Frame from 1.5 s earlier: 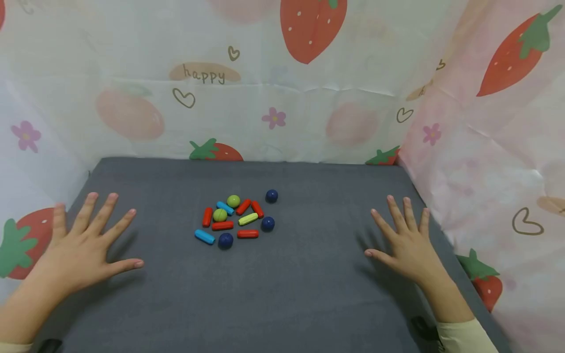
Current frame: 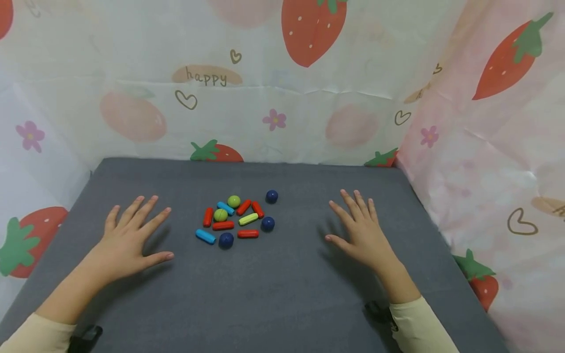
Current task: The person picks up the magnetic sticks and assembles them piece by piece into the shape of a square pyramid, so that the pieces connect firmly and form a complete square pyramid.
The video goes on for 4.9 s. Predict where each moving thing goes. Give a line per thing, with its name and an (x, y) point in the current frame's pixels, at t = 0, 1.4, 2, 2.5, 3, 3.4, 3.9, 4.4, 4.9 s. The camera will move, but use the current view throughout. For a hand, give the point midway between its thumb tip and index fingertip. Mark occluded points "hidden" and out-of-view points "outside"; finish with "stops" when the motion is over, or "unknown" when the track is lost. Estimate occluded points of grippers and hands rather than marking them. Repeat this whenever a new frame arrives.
light blue magnetic stick: (205, 236) (205, 236) (205, 236) (206, 238) (200, 236) (205, 233) (232, 245) (253, 259) (260, 255)
left hand: (176, 228) (204, 225) (205, 229) (209, 233) (204, 232) (207, 233) (232, 244) (251, 256) (259, 252)
right hand: (323, 218) (277, 214) (270, 215) (269, 215) stops

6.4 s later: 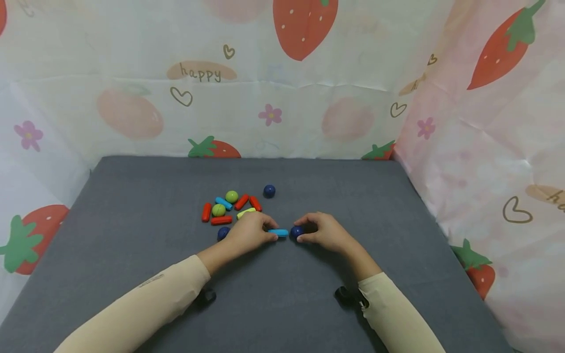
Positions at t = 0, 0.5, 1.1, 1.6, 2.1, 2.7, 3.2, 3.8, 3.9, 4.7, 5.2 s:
light blue magnetic stick: (278, 232) (281, 233) (280, 232) (280, 232) (280, 232) (281, 233) (286, 233) (292, 233) stops
dark blue magnetic ball: (297, 232) (297, 233) (296, 232) (296, 232) (297, 232) (298, 233) (302, 233) (309, 232) (309, 233) hidden hidden
dark blue magnetic ball: (223, 233) (223, 233) (223, 233) (223, 233) (225, 234) (228, 232) (257, 236) (275, 232) stops
left hand: (276, 230) (278, 230) (258, 215) (231, 221) (230, 230) (232, 230) (259, 233) (276, 229) stops

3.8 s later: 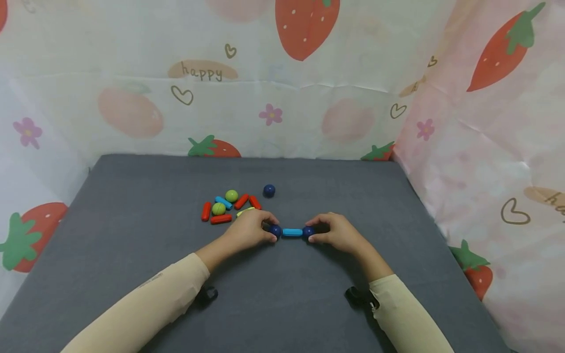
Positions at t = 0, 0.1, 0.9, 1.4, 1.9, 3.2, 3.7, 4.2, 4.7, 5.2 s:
dark blue magnetic ball: (309, 232) (309, 233) hidden hidden hidden (303, 243) (300, 248) (299, 251) stops
dark blue magnetic ball: (275, 231) (275, 231) (277, 231) (276, 229) (278, 226) (288, 218) (286, 220) (289, 221) stops
red magnetic stick: hidden hidden hidden hidden hidden (257, 224) (271, 222) (274, 222) stops
left hand: (276, 229) (276, 228) (276, 228) (276, 226) (270, 218) (255, 223) (268, 220) (270, 220) stops
right hand: (302, 228) (302, 228) (290, 225) (285, 228) (286, 227) (290, 225) (289, 226) (291, 225) (286, 214) (286, 216)

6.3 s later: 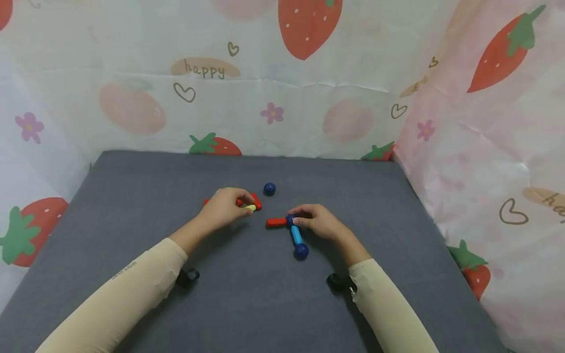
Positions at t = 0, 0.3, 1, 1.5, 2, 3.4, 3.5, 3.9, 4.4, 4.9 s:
dark blue magnetic ball: (269, 188) (269, 188) (269, 188) (269, 188) (269, 188) (268, 184) (265, 180) (258, 188) (256, 214) (261, 221)
left hand: (253, 206) (248, 204) (251, 208) (257, 201) (264, 188) (267, 184) (265, 182) (257, 189) (255, 214) (259, 220)

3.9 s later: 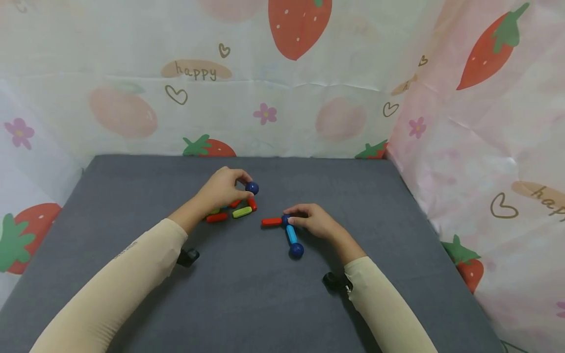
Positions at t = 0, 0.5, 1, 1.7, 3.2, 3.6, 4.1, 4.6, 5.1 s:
light blue magnetic stick: (291, 234) (291, 235) (291, 234) (291, 237) (284, 248) stops
dark blue magnetic ball: (296, 251) (296, 250) (295, 250) (294, 254) (269, 258) (268, 256) stops
dark blue magnetic ball: (287, 221) (287, 220) (287, 220) (288, 223) (298, 239) stops
red magnetic stick: (271, 222) (272, 222) (272, 222) (273, 223) (290, 226) stops
dark blue magnetic ball: (252, 188) (251, 214) (256, 222) (257, 224) (282, 213) (285, 212) stops
yellow-green magnetic stick: (242, 212) (242, 212) hidden hidden (242, 211) (243, 212) (250, 211) (261, 213) (270, 212)
left hand: (252, 190) (250, 215) (254, 221) (256, 221) (242, 211) (243, 213) (248, 212) (260, 212) (269, 211)
right hand: (283, 214) (283, 214) (282, 214) (284, 218) (293, 234) stops

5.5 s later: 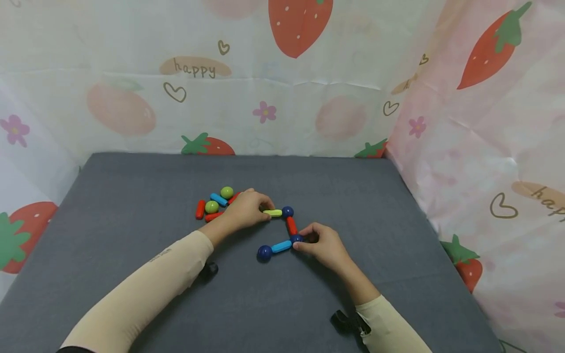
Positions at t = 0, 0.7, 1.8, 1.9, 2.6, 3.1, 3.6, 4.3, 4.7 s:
left hand: (271, 212) (268, 214) (226, 201) (222, 200) (214, 204) stops

